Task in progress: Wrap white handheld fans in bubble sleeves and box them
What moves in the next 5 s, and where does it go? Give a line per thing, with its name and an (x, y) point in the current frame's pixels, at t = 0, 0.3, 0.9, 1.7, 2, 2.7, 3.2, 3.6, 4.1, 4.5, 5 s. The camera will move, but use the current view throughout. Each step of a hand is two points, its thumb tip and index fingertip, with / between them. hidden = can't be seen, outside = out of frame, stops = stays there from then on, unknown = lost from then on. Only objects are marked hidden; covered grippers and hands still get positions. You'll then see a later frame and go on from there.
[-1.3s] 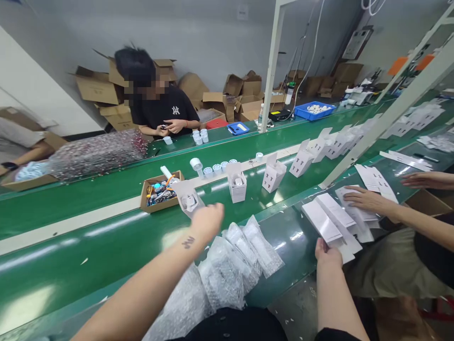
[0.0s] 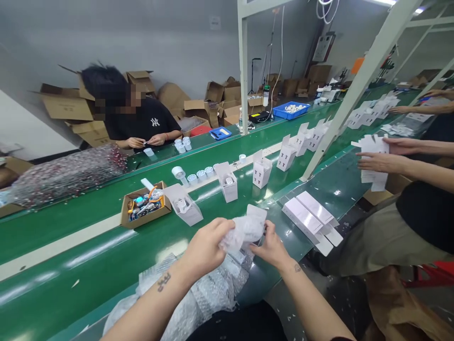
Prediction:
white product box: (255, 227) (252, 227) (249, 224) (242, 241) (205, 230) (162, 214) stops
white product box: (306, 221) (306, 221) (306, 221) (306, 221) (287, 227) (245, 224) (246, 227) (247, 229) (244, 225) (252, 223) (119, 238)
white product box: hidden hidden hidden hidden hidden hidden hidden hidden (311, 216) (311, 216) (294, 223)
bubble-wrapped fan: (225, 243) (225, 243) (225, 243) (225, 243) (225, 243) (225, 243) (228, 256) (218, 264) (238, 220) (249, 226) hidden
left hand: (226, 240)/(237, 228) (233, 230)/(240, 217) (249, 238)/(251, 235) (238, 246)/(237, 240) (196, 243)/(201, 243) (225, 290)/(233, 284) (225, 284)/(227, 287) (219, 270)/(233, 247) (240, 224)/(237, 218) (252, 244)/(253, 242) (137, 247)/(136, 245)
right hand: (251, 245)/(260, 222) (249, 243)/(258, 221) (252, 248)/(251, 223) (300, 230)/(309, 232) (294, 237)/(299, 242) (254, 240)/(255, 226) (254, 242)/(255, 227) (253, 244)/(255, 223) (250, 243)/(253, 222) (299, 228)/(305, 219) (305, 230)/(310, 238)

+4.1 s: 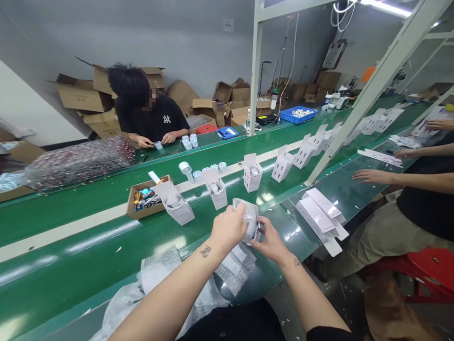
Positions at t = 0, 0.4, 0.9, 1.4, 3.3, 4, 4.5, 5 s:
white product box: (250, 224) (258, 223) (138, 225) (171, 205) stops
white product box: (316, 221) (316, 221) (297, 227) (258, 220) (212, 226) (100, 234) (119, 227) (119, 227)
white product box: hidden hidden (319, 213) (319, 213) hidden (281, 221) (241, 230) (223, 244)
bubble-wrapped fan: (245, 217) (254, 225) hidden hidden hidden hidden hidden hidden
bubble-wrapped fan: (240, 260) (240, 260) (240, 260) (233, 247) (212, 229) hidden hidden hidden
bubble-wrapped fan: hidden (213, 269) (213, 269) (213, 269) (213, 269) (213, 269) (209, 266) (196, 238)
left hand: (245, 223)/(242, 216) (255, 243)/(256, 242) (143, 236)/(143, 234) (236, 249)/(240, 249) (211, 246)/(223, 235) (97, 245)/(104, 241) (231, 284)/(238, 288) (192, 238)/(191, 238)
right hand: (253, 242)/(257, 222) (303, 232)/(309, 224) (308, 235)/(313, 244) (261, 234)/(264, 219) unknown

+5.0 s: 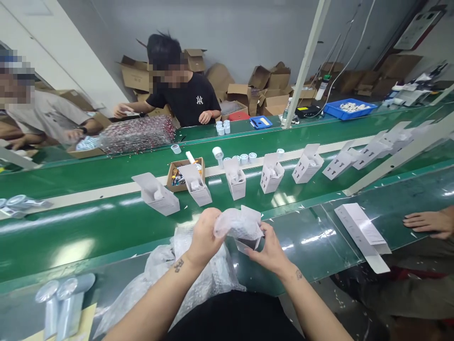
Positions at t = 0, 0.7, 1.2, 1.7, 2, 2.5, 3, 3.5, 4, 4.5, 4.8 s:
white product box: (250, 232) (247, 232) (111, 213) (127, 209) stops
white product box: (362, 234) hidden hidden (245, 241) (252, 236) (246, 239) (218, 232) (31, 243) (113, 212) (126, 205) (126, 205)
bubble-wrapped fan: (223, 270) (223, 270) (223, 270) (223, 270) (241, 275) (239, 235) hidden hidden hidden hidden hidden
white handheld fan: (72, 301) (72, 301) (72, 301) (72, 301) (72, 301) (72, 301) (72, 301) (72, 301) (72, 301) (70, 304) (114, 297)
left hand: (226, 221)/(224, 220) (237, 245)/(240, 250) (110, 224)/(112, 228) (192, 245)/(196, 241) (227, 282)/(242, 280) (242, 242)/(241, 231) (209, 255)/(211, 239) (27, 261)/(23, 246) (90, 233)/(94, 218) (73, 318)/(67, 323) (84, 311)/(96, 309)

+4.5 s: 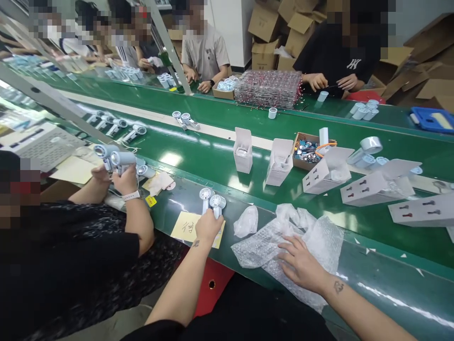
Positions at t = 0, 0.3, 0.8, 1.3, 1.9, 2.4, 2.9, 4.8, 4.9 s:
white handheld fan: (217, 206) (274, 235) (302, 247) (371, 268) (434, 311) (441, 323) outside hidden hidden
bubble wrap sleeve: (246, 222) (250, 222) (276, 228) (316, 261) (341, 275) (325, 250) (342, 275) hidden hidden
left hand: (220, 217)/(214, 216) (248, 227)/(247, 228) (273, 244)/(273, 244) (317, 279)/(311, 271) (317, 253)/(307, 257) (337, 258)/(325, 247) (344, 271)/(340, 272) unknown
right hand: (281, 264)/(275, 259) (273, 221)/(268, 223) (303, 248)/(293, 237) (380, 276)/(360, 256) (438, 297)/(404, 278) (438, 317)/(396, 278) (380, 331)/(351, 291) unknown

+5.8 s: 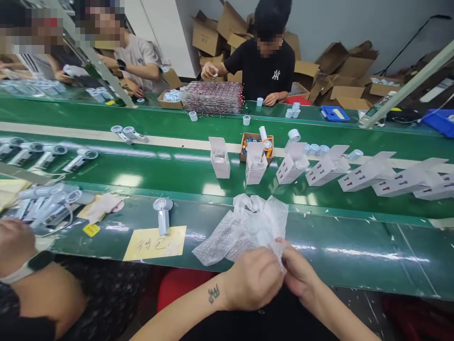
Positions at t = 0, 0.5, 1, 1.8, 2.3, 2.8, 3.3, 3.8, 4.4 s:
white handheld fan: (268, 246) (315, 261) (330, 230) stops
white handheld fan: (163, 214) (161, 210) (201, 224) (280, 250) (278, 248) (273, 255) (283, 262) (297, 264) (329, 270)
bubble wrap sleeve: (267, 240) (313, 260) (330, 232) stops
bubble wrap sleeve: hidden (215, 243) (215, 243) (235, 241) (241, 238) (253, 241) (263, 211) (274, 225) (328, 270)
left hand: (276, 269)/(276, 276) (170, 209)/(161, 217) unknown
right hand: (269, 250)/(274, 246) (333, 268)/(323, 256) (333, 249)/(327, 237) (278, 239)/(274, 235) (277, 242)/(269, 234) (274, 250)/(267, 235) (287, 251)/(287, 243) (303, 247)/(307, 250) (364, 246)/(349, 244)

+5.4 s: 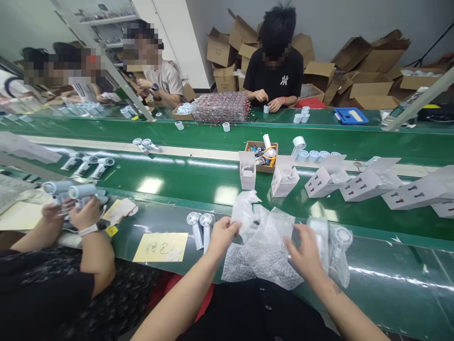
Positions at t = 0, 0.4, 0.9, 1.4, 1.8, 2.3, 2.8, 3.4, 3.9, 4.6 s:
white handheld fan: (206, 228) (206, 226) (238, 245) (264, 276) (281, 280) (286, 282) (282, 283) (282, 282) (286, 290) (289, 300)
bubble wrap sleeve: (245, 212) (246, 228) (258, 232) (259, 237) (258, 245) (253, 255) (250, 235) (269, 238) (257, 243) (281, 272)
left hand: (240, 222)/(236, 230) (215, 235)/(209, 236) (237, 249)/(238, 247) (244, 233)/(242, 235) (241, 241)/(247, 235) (262, 248)/(260, 251) (259, 268)/(263, 272) (268, 268)/(258, 248) (261, 273)/(266, 279) (278, 281)/(281, 291)
right hand: (283, 242)/(288, 227) (256, 230)/(252, 233) (257, 226)/(261, 232) (266, 247)/(264, 253) (271, 243)/(268, 253) (280, 280)/(273, 249) (275, 282)/(272, 249) (281, 270)/(270, 253) (279, 268)/(275, 252) (315, 299)/(321, 314)

